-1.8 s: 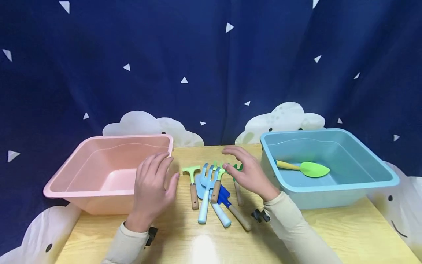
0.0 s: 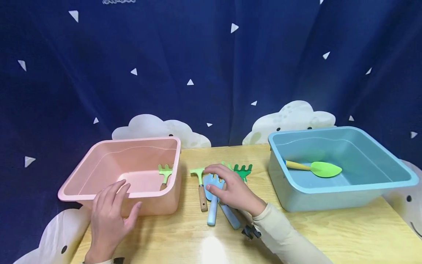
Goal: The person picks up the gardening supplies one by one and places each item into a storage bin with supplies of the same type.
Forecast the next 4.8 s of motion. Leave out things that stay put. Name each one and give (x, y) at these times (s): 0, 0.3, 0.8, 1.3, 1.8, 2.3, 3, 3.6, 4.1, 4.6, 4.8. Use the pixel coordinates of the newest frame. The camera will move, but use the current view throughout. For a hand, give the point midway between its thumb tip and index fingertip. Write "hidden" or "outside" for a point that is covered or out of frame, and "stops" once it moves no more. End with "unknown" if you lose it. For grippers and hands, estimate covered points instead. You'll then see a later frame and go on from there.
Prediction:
right hand: (207, 180) (204, 182) (205, 184) (210, 183) (224, 180) (231, 182) (245, 190) stops

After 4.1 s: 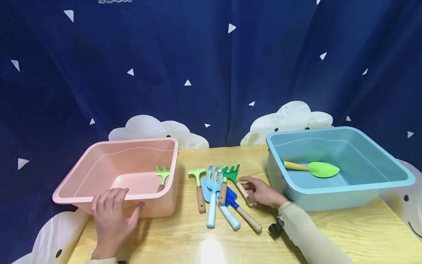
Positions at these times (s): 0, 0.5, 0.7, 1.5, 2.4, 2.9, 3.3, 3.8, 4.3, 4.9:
dark green rake with pale wooden handle: (237, 184) (237, 185) (237, 184) (235, 184) (231, 178) (218, 164) (209, 156) (195, 144) (175, 138) (151, 138)
right hand: (244, 189) (244, 190) (245, 189) (243, 191) (238, 183) (228, 171) (219, 162) (207, 151) (186, 144) (163, 145)

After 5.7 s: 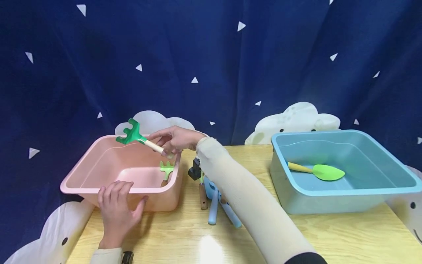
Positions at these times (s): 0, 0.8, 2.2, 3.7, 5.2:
dark green rake with pale wooden handle: (146, 142) (152, 177) stops
right hand: (157, 148) (168, 137) (215, 149) (226, 181) (234, 180)

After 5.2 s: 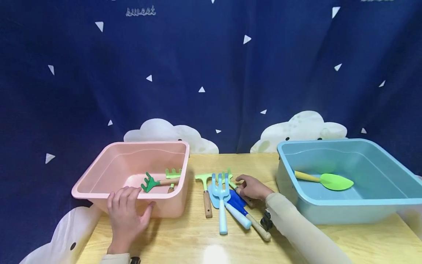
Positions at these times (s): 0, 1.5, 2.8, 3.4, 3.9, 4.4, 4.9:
light green rake with brown wooden handle: (237, 188) (238, 190) (241, 180) (240, 176) (233, 165) (223, 153) (212, 147)
right hand: (240, 187) (243, 192) (246, 184) (244, 180) (237, 170) (228, 159) (217, 152)

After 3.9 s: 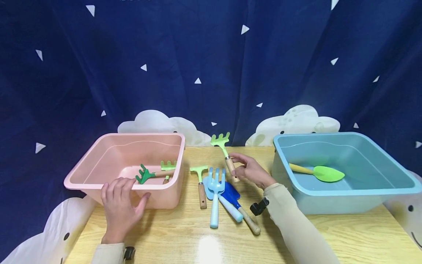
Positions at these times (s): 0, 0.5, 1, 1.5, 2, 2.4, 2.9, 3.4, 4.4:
light green rake with brown wooden handle: (228, 158) (218, 146) (208, 140) (198, 146) (187, 144) (176, 139) (154, 141) (154, 141) (154, 180)
right hand: (232, 163) (223, 152) (213, 145) (204, 151) (192, 149) (182, 144) (161, 145) (161, 147) (181, 136)

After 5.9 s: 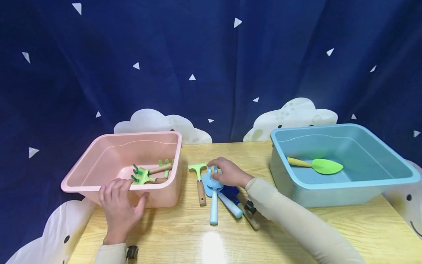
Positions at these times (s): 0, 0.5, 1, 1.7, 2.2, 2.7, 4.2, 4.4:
light blue garden fork: (215, 193) (215, 193) (214, 193) (212, 193) (213, 193) (218, 191) (229, 183) (233, 181)
right hand: (212, 170) (212, 180) (215, 193) (210, 197) (211, 198) (214, 198) (229, 185) (235, 183)

